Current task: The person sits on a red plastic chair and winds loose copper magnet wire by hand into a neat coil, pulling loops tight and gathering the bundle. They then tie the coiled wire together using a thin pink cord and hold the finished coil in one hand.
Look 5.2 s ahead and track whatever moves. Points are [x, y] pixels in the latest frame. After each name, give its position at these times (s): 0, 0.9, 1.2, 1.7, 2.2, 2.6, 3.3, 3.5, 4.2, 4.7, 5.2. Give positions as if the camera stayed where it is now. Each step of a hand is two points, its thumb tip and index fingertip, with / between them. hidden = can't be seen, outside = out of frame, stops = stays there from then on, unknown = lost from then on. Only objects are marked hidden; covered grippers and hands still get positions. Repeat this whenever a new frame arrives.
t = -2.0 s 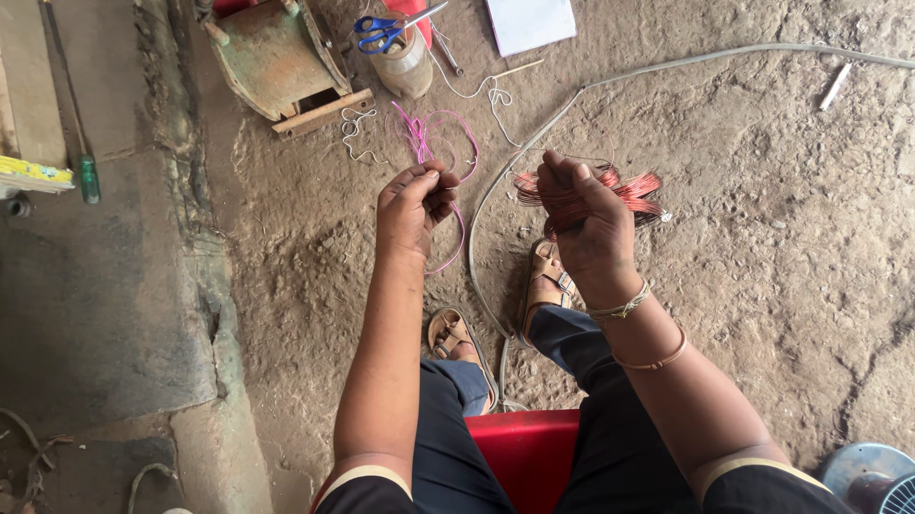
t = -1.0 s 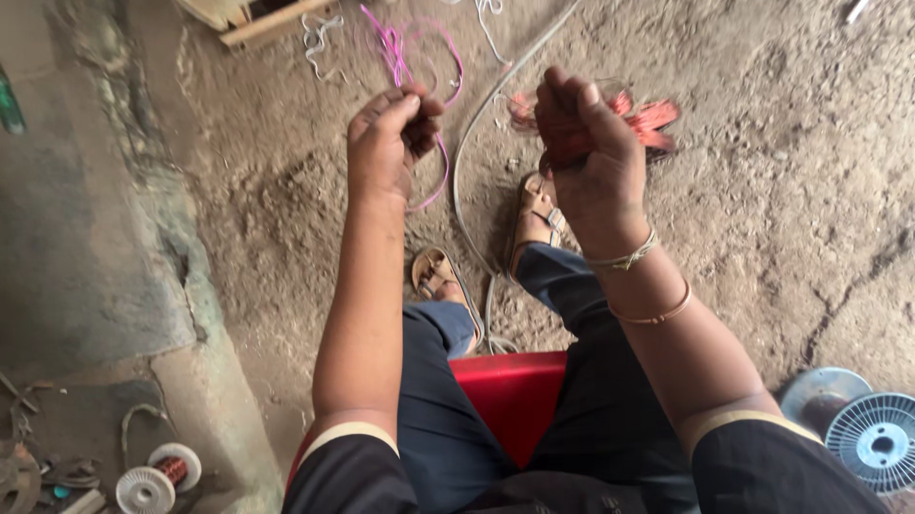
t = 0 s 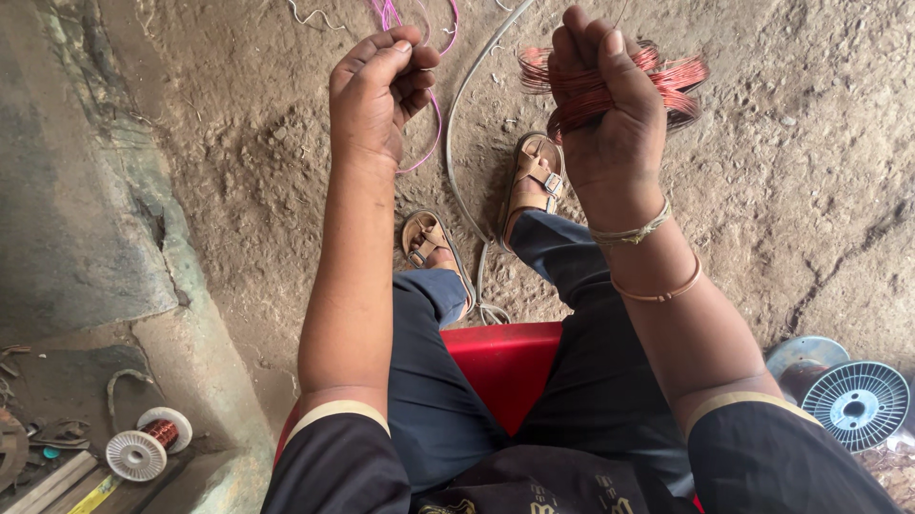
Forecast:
left hand: [400, 49]/[410, 34] [400, 49]/[409, 36] [400, 50]/[409, 36] [404, 50]/[415, 36] [482, 60]/[488, 49] [501, 82]/[521, 88] [516, 99]/[552, 116] [518, 88]/[543, 88] [520, 86]/[542, 72] stops
right hand: [619, 43]/[601, 31] [623, 40]/[604, 23] [622, 42]/[601, 24] [624, 43]/[598, 24] [615, 47]/[589, 30] [621, 44]/[595, 24] [635, 40]/[607, 20] [628, 41]/[594, 19] [619, 42]/[589, 20] stops

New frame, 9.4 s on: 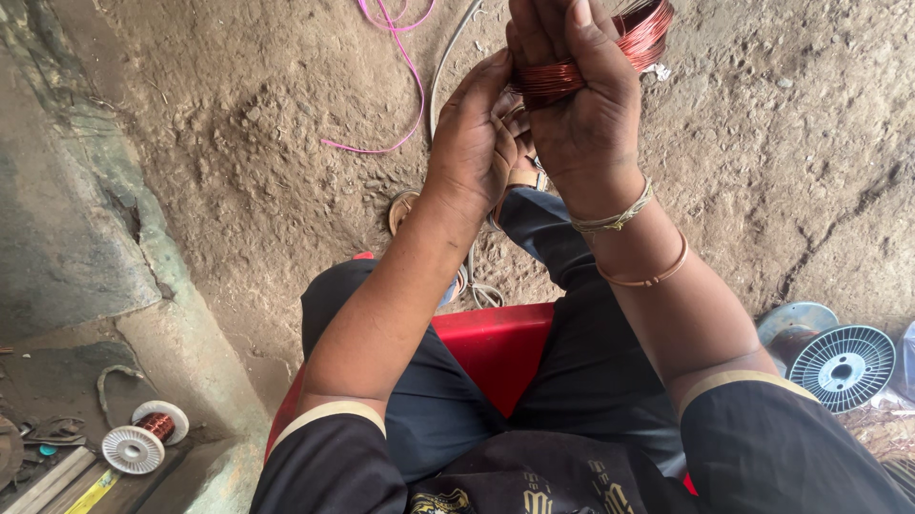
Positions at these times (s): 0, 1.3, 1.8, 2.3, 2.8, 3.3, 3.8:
bundle of copper wire coils: [586, 57] outside outside outside outside outside outside
left hand: [497, 60]/[516, 51] outside unknown
right hand: [586, 17]/outside outside outside outside outside outside outside

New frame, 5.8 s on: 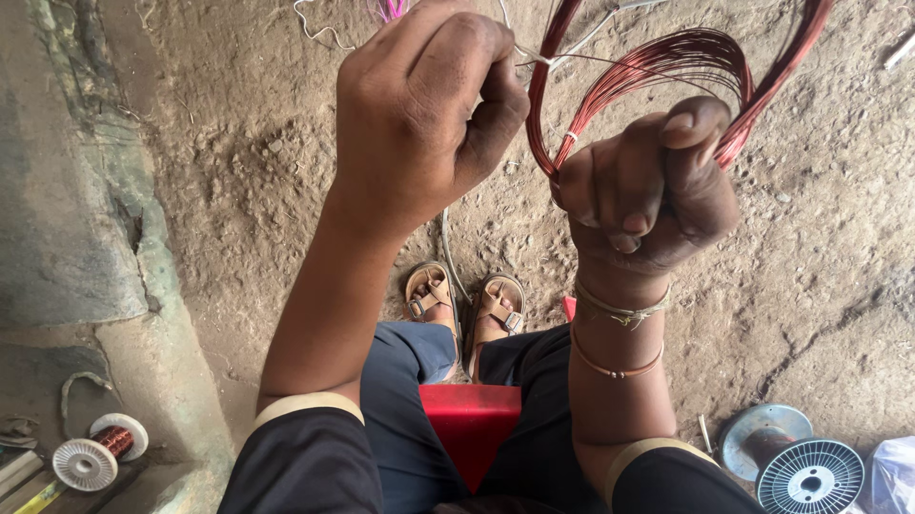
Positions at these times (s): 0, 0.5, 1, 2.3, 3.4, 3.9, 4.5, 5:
bundle of copper wire coils: [658, 89] [647, 84] [641, 73] [633, 88] [607, 121] [595, 127] [573, 160] [568, 182]
left hand: [501, 66]/[498, 57] [503, 59]/[489, 62] [502, 58]/[488, 62] [486, 56]/[488, 55] [499, 77]/[479, 69] unknown
right hand: [708, 142]/[682, 141] [695, 123]/[666, 124] [686, 124]/[652, 129] [686, 118]/[659, 115] [639, 108]/[610, 140] [624, 91]/[581, 102] [604, 100]/[577, 100] [626, 121]/[601, 144]

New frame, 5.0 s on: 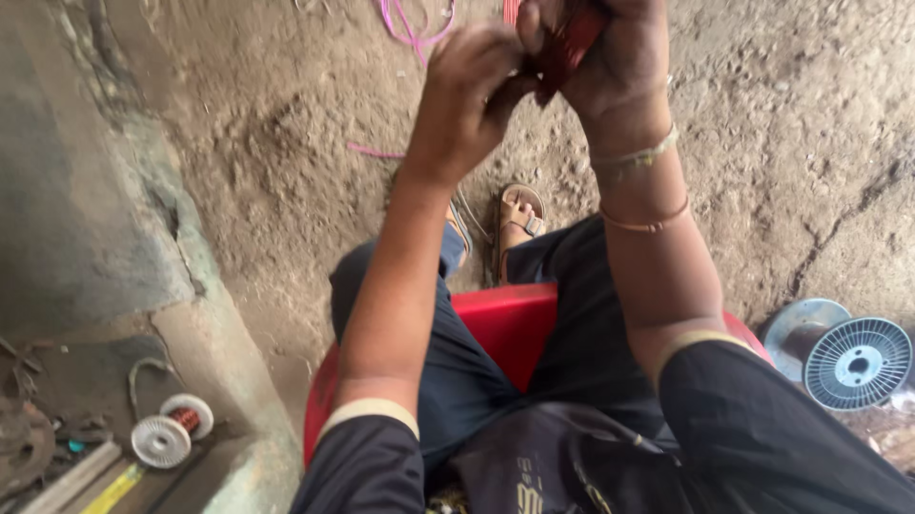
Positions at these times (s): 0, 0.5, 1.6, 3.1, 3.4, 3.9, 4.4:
bundle of copper wire coils: [565, 40] [568, 43] [545, 33] [582, 23] [596, 17] [600, 16] [591, 22]
left hand: [527, 83]/[524, 54] [537, 64]/[528, 64] [510, 51]/[503, 36] [457, 50]/[452, 42] stops
right hand: outside outside/[590, 3] [545, 8]/outside outside outside outside outside

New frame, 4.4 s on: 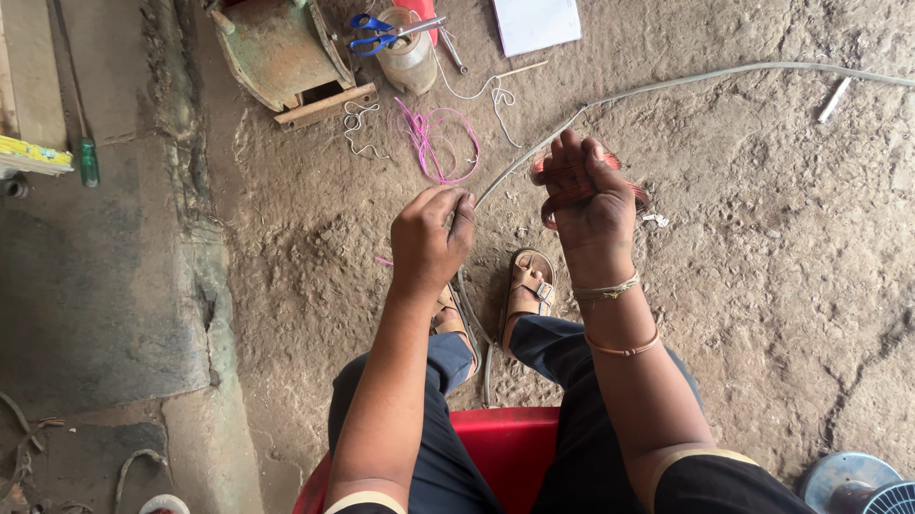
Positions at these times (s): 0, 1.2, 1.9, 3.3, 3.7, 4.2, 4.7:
bundle of copper wire coils: [582, 181] [583, 182] [577, 177] [539, 185] [540, 186] [540, 186] [536, 192]
left hand: [468, 197]/[465, 191] [467, 196]/[465, 196] [519, 205]/[537, 215] [528, 201]/[497, 161] [527, 200]/[493, 163] [526, 201]/[495, 164] [521, 202]/[499, 169]
right hand: [596, 150]/[585, 143] [610, 151]/[600, 138] [601, 152]/[594, 137] [561, 167]/[551, 143] [560, 168]/[551, 148] [560, 169]/[550, 146] [549, 175]/[544, 157]

